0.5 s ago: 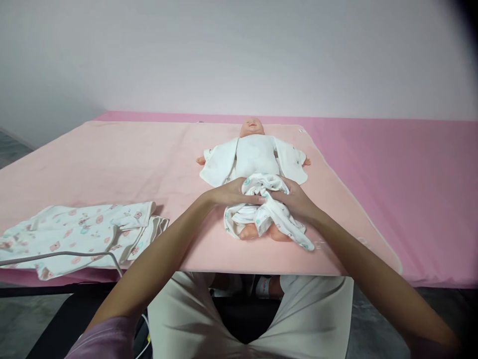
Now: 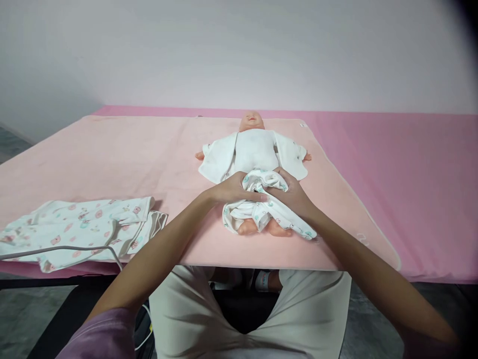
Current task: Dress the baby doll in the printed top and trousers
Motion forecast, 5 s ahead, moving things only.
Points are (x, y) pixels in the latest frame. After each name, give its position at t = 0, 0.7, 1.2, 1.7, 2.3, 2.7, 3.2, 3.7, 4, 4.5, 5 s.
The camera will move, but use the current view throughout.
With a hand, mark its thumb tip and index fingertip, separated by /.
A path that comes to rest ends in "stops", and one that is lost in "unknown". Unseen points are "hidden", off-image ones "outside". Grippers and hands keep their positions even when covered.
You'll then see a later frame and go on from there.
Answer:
printed baby trousers: (265, 204) (255, 206) (254, 208) (255, 210) (258, 215) (260, 213) (265, 204) (272, 210) (280, 231) (286, 231) (270, 214)
left hand: (267, 202)/(266, 189) (257, 185)/(267, 179) (264, 181)/(268, 182) (262, 185)/(268, 185) (262, 199)/(261, 197) (257, 208)/(263, 205) (253, 222)/(266, 208) (269, 219)/(271, 209) (268, 223)/(282, 205) (277, 227)/(281, 216) (261, 215)/(275, 195)
right hand: (263, 188)/(268, 185) (278, 193)/(272, 192) (268, 200)/(262, 197) (267, 203)/(258, 193) (274, 223)/(266, 218) (272, 207)/(263, 206) (279, 200)/(271, 205) (277, 215)/(279, 205) (284, 246)/(290, 235) (292, 233)/(292, 225) (281, 219)/(285, 207)

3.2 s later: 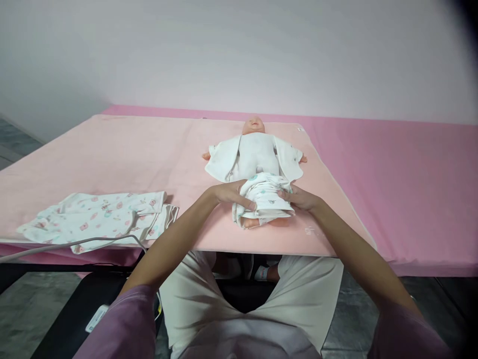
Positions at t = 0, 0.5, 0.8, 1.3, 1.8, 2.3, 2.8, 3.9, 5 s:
printed baby trousers: (265, 198) (271, 204) (277, 222) (282, 222) (269, 207) (268, 204) (267, 202) (260, 193) (258, 177)
left hand: (256, 212)/(266, 202) (268, 210)/(270, 203) (267, 215)/(279, 200) (274, 218)/(278, 210) (262, 208)/(274, 191) (273, 212)/(271, 196) (263, 190)/(262, 190) (244, 170)/(244, 179) (252, 138)/(239, 150)
right hand: (277, 195)/(270, 200) (275, 207)/(277, 199) (280, 235)/(286, 226) (287, 224)/(288, 218) (278, 212)/(282, 202) (276, 207)/(276, 199) (268, 175)/(270, 181) unknown

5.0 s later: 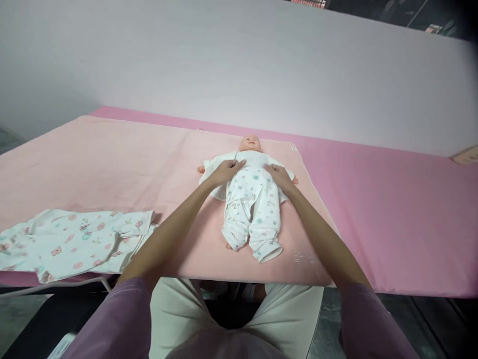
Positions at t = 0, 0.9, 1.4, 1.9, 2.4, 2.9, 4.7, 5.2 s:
printed baby trousers: (253, 201) (252, 195) (245, 199) (248, 198) (251, 196) (247, 195) (247, 191) (250, 192)
baby doll: (252, 179) (252, 179) (248, 173) (249, 175) (251, 172) stops
left hand: (250, 164)/(236, 174) (244, 153)/(238, 160) (234, 156)/(243, 162) (239, 155)/(237, 164) (245, 153)/(238, 161) (240, 150)/(237, 158) unknown
right hand: (263, 165)/(272, 176) (257, 156)/(269, 165) (266, 158)/(263, 166) (264, 159)/(268, 165) (265, 155)/(266, 162) (265, 156)/(268, 166) (272, 161)/(262, 170) unknown

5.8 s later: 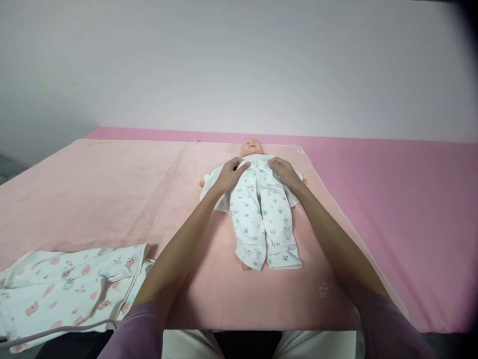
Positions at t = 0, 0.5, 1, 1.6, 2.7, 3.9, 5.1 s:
printed baby trousers: (261, 206) (261, 203) (263, 209) (262, 223) stops
left hand: (250, 161)/(246, 166) (247, 156)/(243, 160) (236, 253)/(235, 241) (232, 288)/(231, 284) (249, 245)/(251, 241) (236, 211)/(238, 217) (214, 175)/(211, 179)
right hand: (268, 159)/(271, 167) (269, 161)/(271, 159) (256, 267)/(260, 259) (271, 275)/(268, 275) (314, 246)/(303, 237) (282, 211)/(289, 213) (298, 169)/(302, 176)

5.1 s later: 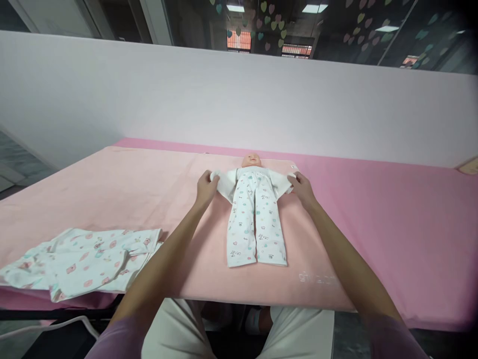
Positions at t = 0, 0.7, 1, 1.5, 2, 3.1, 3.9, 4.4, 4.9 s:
left hand: (219, 178)/(217, 182) (235, 205)/(231, 204) (233, 209)/(229, 206) (233, 207)/(232, 211) (232, 206)/(235, 198) (254, 184)/(250, 186) (252, 179)/(244, 184) (256, 185)/(254, 187) (256, 184)/(254, 187)
right hand: (286, 177)/(289, 183) (272, 204)/(277, 206) (277, 209)/(283, 213) (274, 208)/(273, 212) (277, 205)/(275, 197) (255, 188)/(260, 188) (259, 181)/(264, 181) (253, 184)/(257, 183) (257, 185)/(259, 181)

